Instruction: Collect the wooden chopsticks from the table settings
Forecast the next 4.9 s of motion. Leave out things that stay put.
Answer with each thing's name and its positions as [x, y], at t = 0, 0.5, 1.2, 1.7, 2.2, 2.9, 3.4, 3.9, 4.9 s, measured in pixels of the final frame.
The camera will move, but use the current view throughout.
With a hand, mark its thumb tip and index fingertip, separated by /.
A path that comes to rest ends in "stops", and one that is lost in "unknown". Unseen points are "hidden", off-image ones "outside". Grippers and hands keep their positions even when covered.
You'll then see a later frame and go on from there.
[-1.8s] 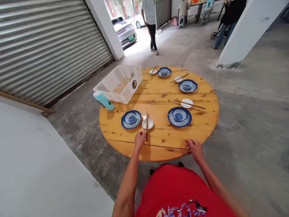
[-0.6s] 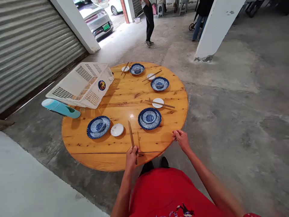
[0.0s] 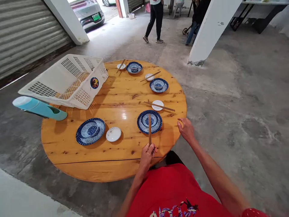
wooden chopsticks: [150, 133] [162, 117] [177, 103] [176, 98] [190, 78] [181, 70] [166, 69] [161, 68] [151, 47]
wooden chopsticks: [161, 107] [159, 105] [174, 105] hidden hidden hidden hidden hidden hidden
left hand: [155, 143]/[155, 148] [170, 121]/[171, 125] [183, 104]/[183, 105] [183, 100]/[184, 103] [195, 77]/[195, 81] [186, 68]/[186, 74] [171, 65]/[172, 70] [163, 64]/[164, 68] [154, 41]/[156, 44]
right hand: [179, 123]/[177, 120] [170, 110]/[170, 110] [184, 113]/[183, 115] [185, 111]/[182, 113] [203, 89]/[199, 93] [194, 75]/[191, 78] [162, 69]/[159, 69] [161, 69]/[162, 71] [159, 48]/[160, 51]

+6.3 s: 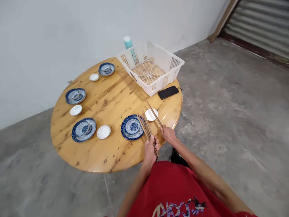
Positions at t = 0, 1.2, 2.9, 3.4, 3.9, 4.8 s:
wooden chopsticks: [148, 133] [170, 102] [170, 94] [164, 84] [165, 80] [166, 81]
left hand: [155, 135]/[156, 139] [176, 103]/[177, 109] [169, 95]/[169, 98] [174, 95]/[174, 98] [175, 91]/[175, 98] [157, 95]/[161, 89]

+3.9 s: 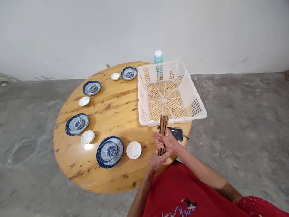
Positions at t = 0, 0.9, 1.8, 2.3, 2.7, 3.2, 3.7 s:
wooden chopsticks: [163, 134] [162, 137] [162, 140] [161, 141] [161, 143] [154, 144] [161, 152]
left hand: [169, 152]/[165, 159] [147, 141]/[156, 137] [153, 132]/[152, 129] [154, 129]/[153, 130] [148, 130]/[151, 133] [163, 143]/[160, 136] [167, 150]/[168, 152]
right hand: [154, 136]/[159, 139] [152, 138]/[156, 142] [152, 140]/[159, 144] [151, 140]/[159, 145] [150, 142]/[159, 147] unknown

